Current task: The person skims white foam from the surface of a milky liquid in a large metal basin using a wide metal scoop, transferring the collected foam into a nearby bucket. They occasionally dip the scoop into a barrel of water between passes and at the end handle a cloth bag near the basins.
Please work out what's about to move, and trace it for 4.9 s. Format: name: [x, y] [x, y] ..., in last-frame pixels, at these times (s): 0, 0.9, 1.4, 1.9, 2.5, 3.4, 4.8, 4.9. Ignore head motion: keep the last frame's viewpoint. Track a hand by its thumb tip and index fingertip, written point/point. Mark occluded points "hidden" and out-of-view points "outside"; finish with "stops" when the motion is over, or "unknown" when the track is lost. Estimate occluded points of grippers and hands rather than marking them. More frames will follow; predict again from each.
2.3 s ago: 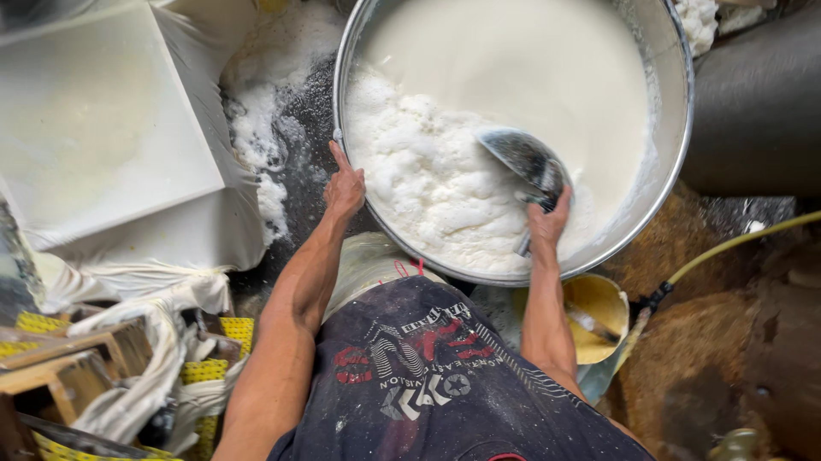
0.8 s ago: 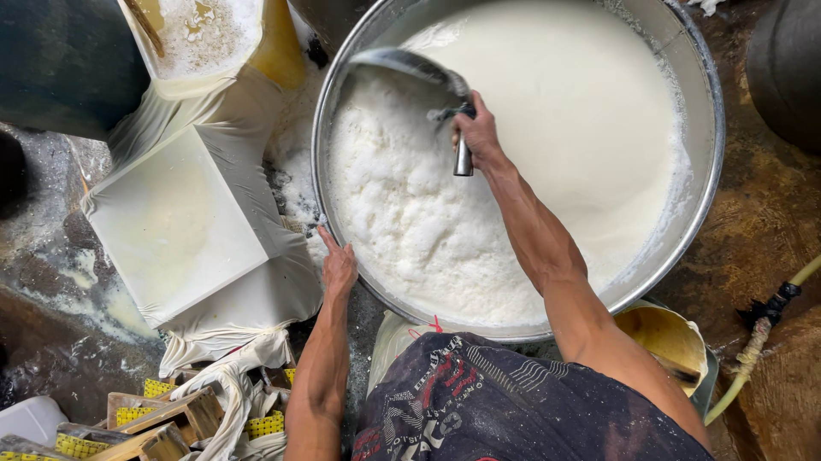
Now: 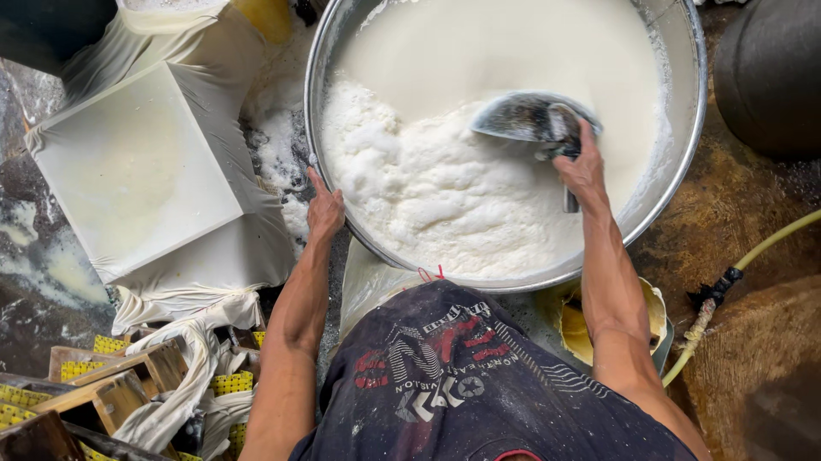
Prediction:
wide metal scoop with short handle: [534, 122] [537, 169] [470, 69] [400, 79] [516, 96] [553, 165] [463, 86] [496, 89]
left hand: [341, 190]/[304, 165] [330, 162]/[324, 167] [332, 161]/[326, 167] [327, 170]/[322, 183] [330, 180]/[321, 184] [345, 194]/[339, 211] [333, 176]/[327, 195] [333, 173]/[328, 193]
right hand: [562, 160]/[582, 122] [519, 221]/[545, 210] [465, 122]/[492, 104] [435, 108]/[442, 60] [559, 123]/[554, 77] [548, 219]/[572, 202] [501, 108]/[497, 56] [528, 112]/[530, 59]

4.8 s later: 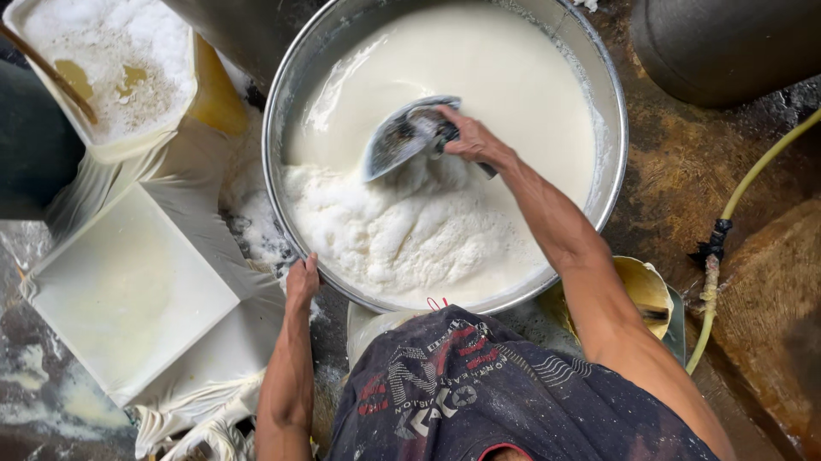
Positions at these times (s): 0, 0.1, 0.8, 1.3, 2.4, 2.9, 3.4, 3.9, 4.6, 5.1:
wide metal scoop with short handle: [409, 137] [439, 131] [517, 175] [464, 234] outside outside outside outside [560, 319] [464, 155]
left hand: [316, 246]/[316, 264] [315, 243]/[316, 262] [323, 240]/[328, 265] [329, 239]/[330, 262] [463, 351]/[452, 347] [422, 328]/[414, 325] [419, 330]/[408, 327] [350, 271]/[354, 285] [285, 163]/[301, 167] [303, 173]/[304, 185]
right hand: [449, 146]/[431, 104] [473, 143]/[460, 99] [529, 200]/[557, 162] [471, 254]/[500, 223] outside outside outside outside [518, 385]/[507, 385] [444, 214]/[439, 218]

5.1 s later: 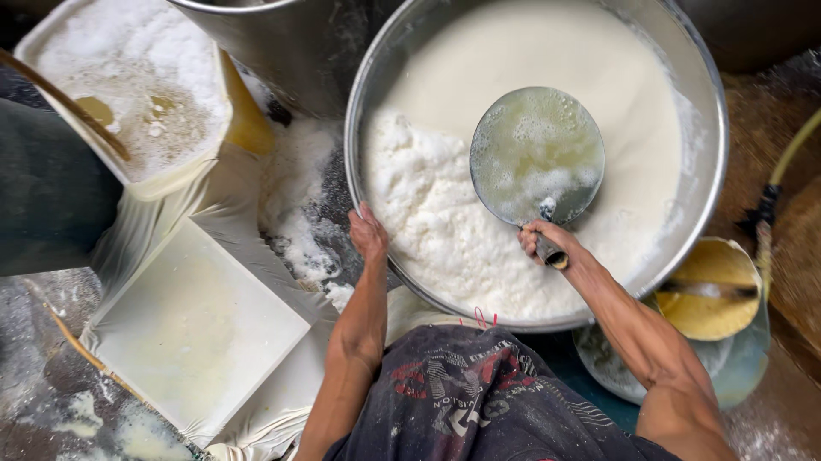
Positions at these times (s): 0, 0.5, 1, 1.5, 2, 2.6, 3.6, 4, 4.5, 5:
wide metal scoop with short handle: [538, 160] [515, 96] [606, 128] outside outside outside [748, 431] [616, 230] [513, 116] [564, 121]
left hand: [363, 199]/[361, 211] [359, 202]/[359, 214] [358, 195]/[357, 208] [385, 255]/[396, 258] [564, 329]/[545, 322] [550, 350]/[524, 345] [351, 223]/[359, 222] [368, 198]/[370, 210] [369, 204]/[376, 217] [366, 204]/[371, 217]
right hand: [520, 225]/[515, 230] [496, 155]/[500, 156] [576, 179]/[576, 182] outside outside outside outside [592, 297]/[581, 301] [498, 170]/[506, 174] [547, 179]/[548, 181]

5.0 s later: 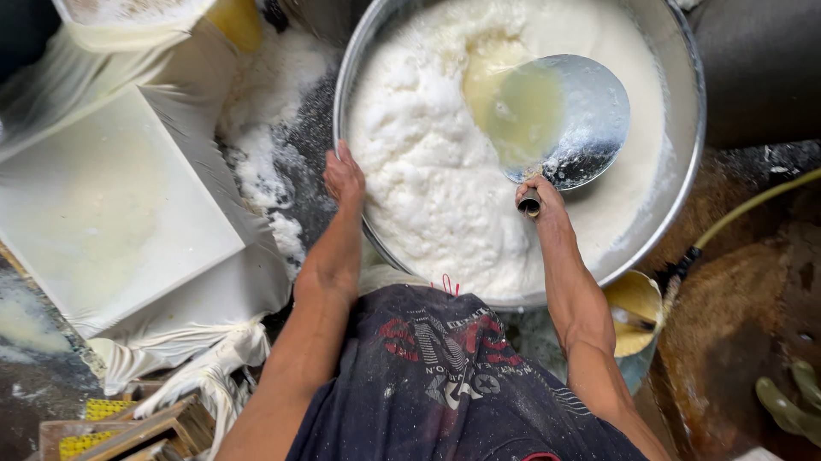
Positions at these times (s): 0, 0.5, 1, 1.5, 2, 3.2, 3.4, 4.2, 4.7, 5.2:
wide metal scoop with short handle: [558, 124] [688, 185] [589, 104] [496, 61] [459, 128] [567, 158] [543, 119] [438, 109] [541, 145] [612, 193]
left hand: [341, 138]/[341, 154] [344, 183]/[351, 198] [341, 190]/[341, 201] [343, 199]/[342, 210] [336, 194]/[336, 207] [335, 190]/[338, 206] [337, 193]/[336, 203] [336, 192]/[334, 204] [335, 185]/[335, 196] [336, 184]/[337, 198]
right hand: [524, 175]/[523, 177] [651, 262]/[682, 255] [574, 156]/[581, 151] [497, 96]/[504, 73] [496, 154]/[500, 125] [564, 219]/[566, 217] [538, 180]/[540, 184] [475, 134]/[481, 96] [571, 180]/[575, 157] [618, 256]/[644, 237]

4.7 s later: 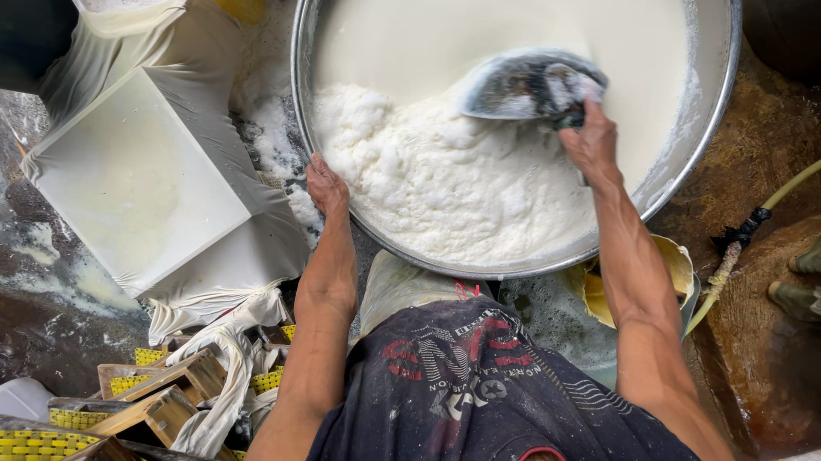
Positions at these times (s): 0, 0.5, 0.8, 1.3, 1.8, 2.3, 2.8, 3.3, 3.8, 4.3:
wide metal scoop with short handle: [534, 90] [622, 141] [578, 110] [473, 9] [400, 58] [515, 84] [620, 131] [548, 71] outside [438, 66]
right hand: [568, 128]/[575, 101] [626, 214]/[663, 191] [570, 190]/[574, 183] [493, 85]/[499, 72] [443, 83]/[450, 36] [553, 122]/[566, 80] [629, 204]/[665, 170] [549, 154]/[553, 146] [465, 53]/[474, 22] [487, 84]/[495, 42]

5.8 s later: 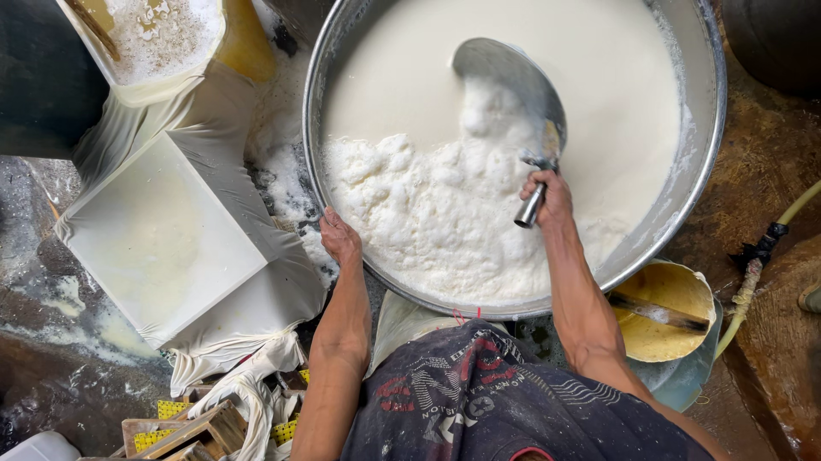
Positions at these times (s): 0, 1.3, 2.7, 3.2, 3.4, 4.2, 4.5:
wide metal scoop with short handle: [521, 97] [523, 114] [452, 57] [417, 111] [464, 113] [613, 169] [570, 157]
right hand: [534, 170]/[534, 163] [576, 144]/[582, 102] [484, 117]/[491, 99] [462, 126]/[461, 83] [501, 132]/[507, 84] [626, 230]/[661, 204] [576, 226]/[585, 208]

